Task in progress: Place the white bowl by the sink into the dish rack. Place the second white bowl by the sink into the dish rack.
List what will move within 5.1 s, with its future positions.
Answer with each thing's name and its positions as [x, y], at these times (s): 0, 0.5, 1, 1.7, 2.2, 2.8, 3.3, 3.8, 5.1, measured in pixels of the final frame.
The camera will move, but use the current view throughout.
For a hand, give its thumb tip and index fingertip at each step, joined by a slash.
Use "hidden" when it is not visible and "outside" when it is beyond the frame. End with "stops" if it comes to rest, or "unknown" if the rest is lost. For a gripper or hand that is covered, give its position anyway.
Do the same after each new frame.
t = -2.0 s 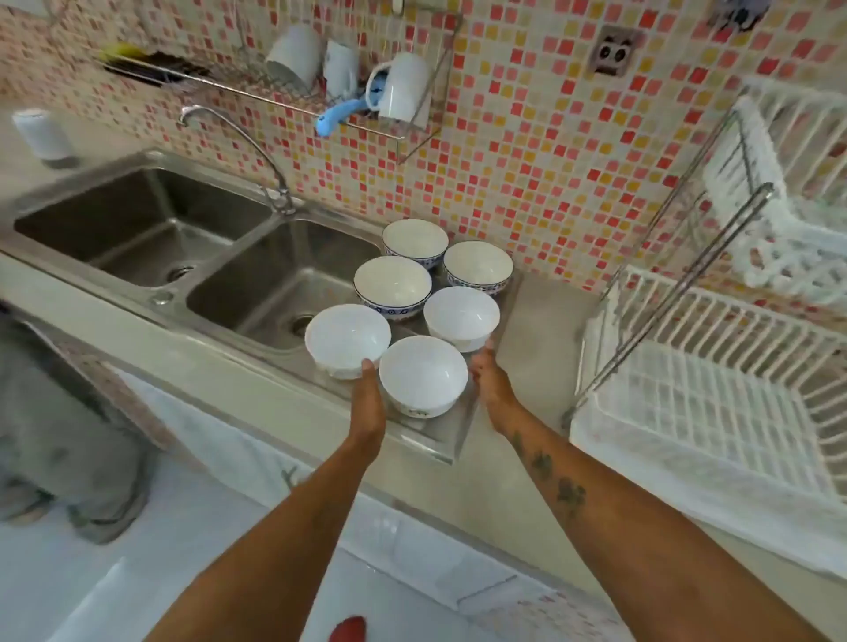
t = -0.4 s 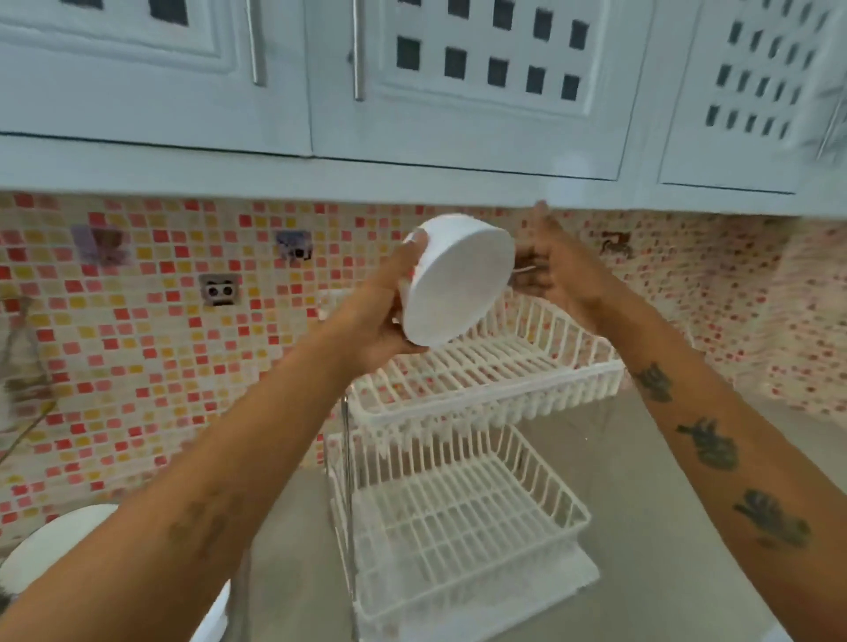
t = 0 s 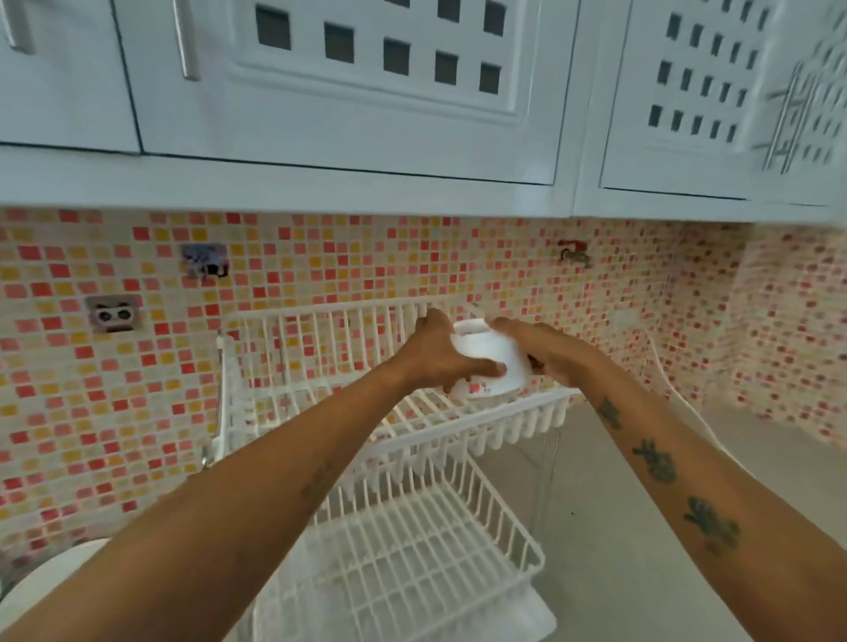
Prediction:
white bowl with cartoon print: [487, 360] [487, 379] [455, 397] stops
white bowl with cartoon print: outside outside outside outside outside outside [79, 525] [427, 260] [490, 371]
left hand: [505, 369]/[456, 323] [484, 411]/[450, 357] [378, 312]/[355, 284] outside outside outside unknown
right hand: [481, 314]/[490, 341] [487, 361]/[501, 367] [410, 272]/[403, 262] outside outside outside unknown

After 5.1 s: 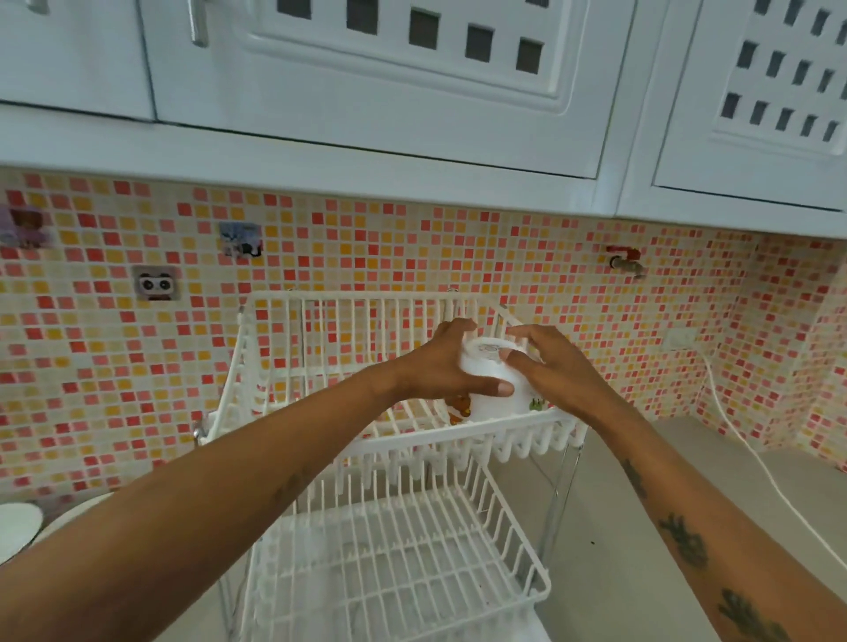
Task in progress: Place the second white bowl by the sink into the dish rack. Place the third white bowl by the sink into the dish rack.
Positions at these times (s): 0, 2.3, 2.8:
white bowl with cartoon print: [500, 377] [473, 383] [473, 383]
white bowl with cartoon print: hidden outside [423, 256]
right hand: [504, 347]/[505, 332] [96, 277]/[54, 253] [501, 209]/[489, 171]

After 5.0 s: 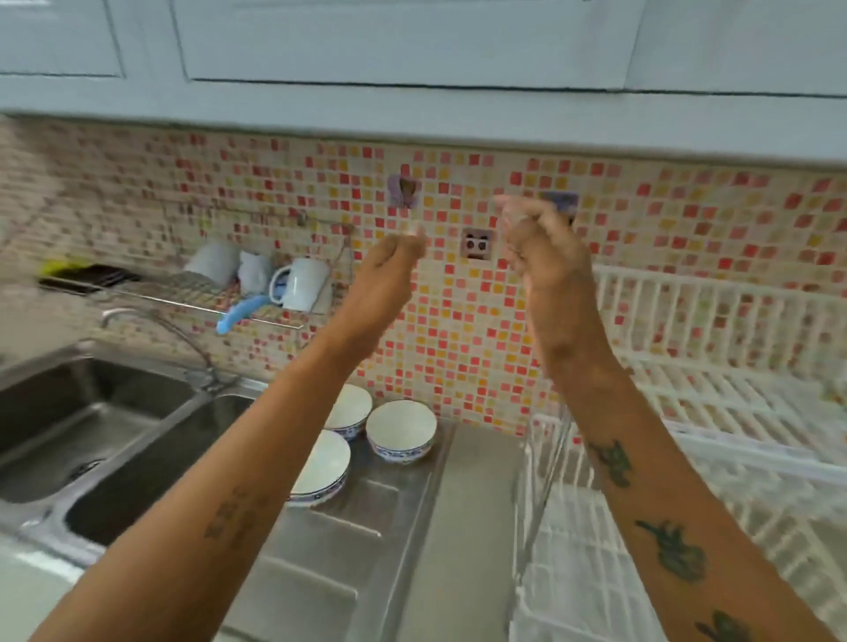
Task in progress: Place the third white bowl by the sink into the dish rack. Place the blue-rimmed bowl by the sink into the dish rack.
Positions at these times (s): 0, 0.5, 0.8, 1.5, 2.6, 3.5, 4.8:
blue-rimmed patterned bowl: [401, 430] [386, 420] [398, 428] [404, 431] [591, 239] [705, 387] hidden
left hand: [416, 236]/[429, 251] [353, 401]/[366, 420] [380, 415]/[382, 432] [389, 439]/[375, 424] [542, 200]/[597, 223] [696, 439]/[681, 345] [254, 362]/[272, 374]
right hand: [504, 213]/[485, 209] [403, 395]/[409, 410] [419, 426]/[433, 446] [410, 450]/[427, 431] [777, 183]/[670, 237] [715, 349]/[725, 371] [308, 363]/[310, 365]

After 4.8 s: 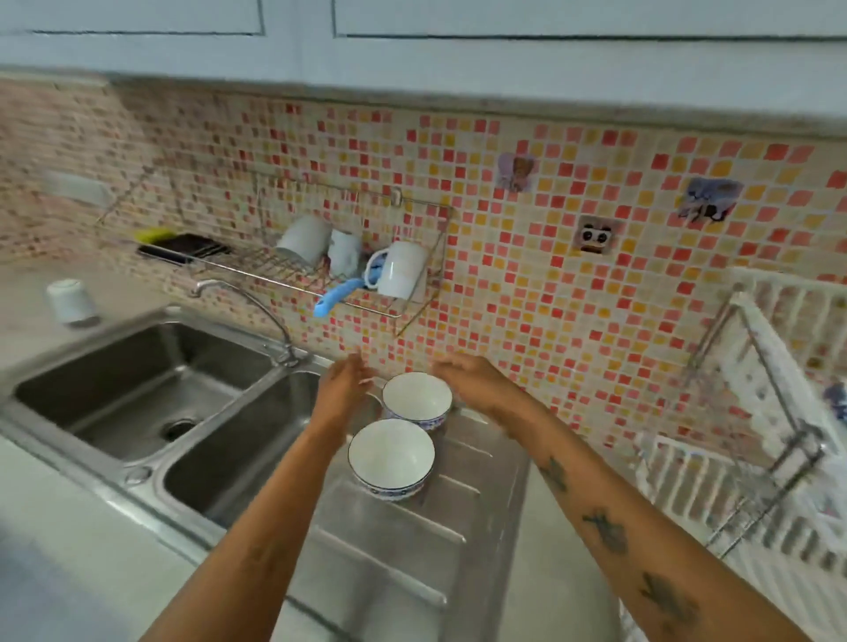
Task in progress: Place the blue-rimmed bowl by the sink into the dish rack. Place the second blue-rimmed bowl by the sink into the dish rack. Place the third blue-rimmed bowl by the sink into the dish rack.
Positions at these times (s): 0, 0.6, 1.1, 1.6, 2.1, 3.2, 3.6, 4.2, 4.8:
blue-rimmed patterned bowl: [392, 458] [390, 457] [392, 455] [551, 298] outside outside outside outside outside
left hand: [358, 352]/[373, 365] [355, 439]/[357, 441] [353, 449]/[360, 443] unknown
right hand: [427, 363]/[422, 363] [413, 459]/[421, 454] [426, 469]/[422, 449] [632, 301]/[632, 241] outside outside outside [819, 229]/[826, 194] [434, 356]/[438, 363]

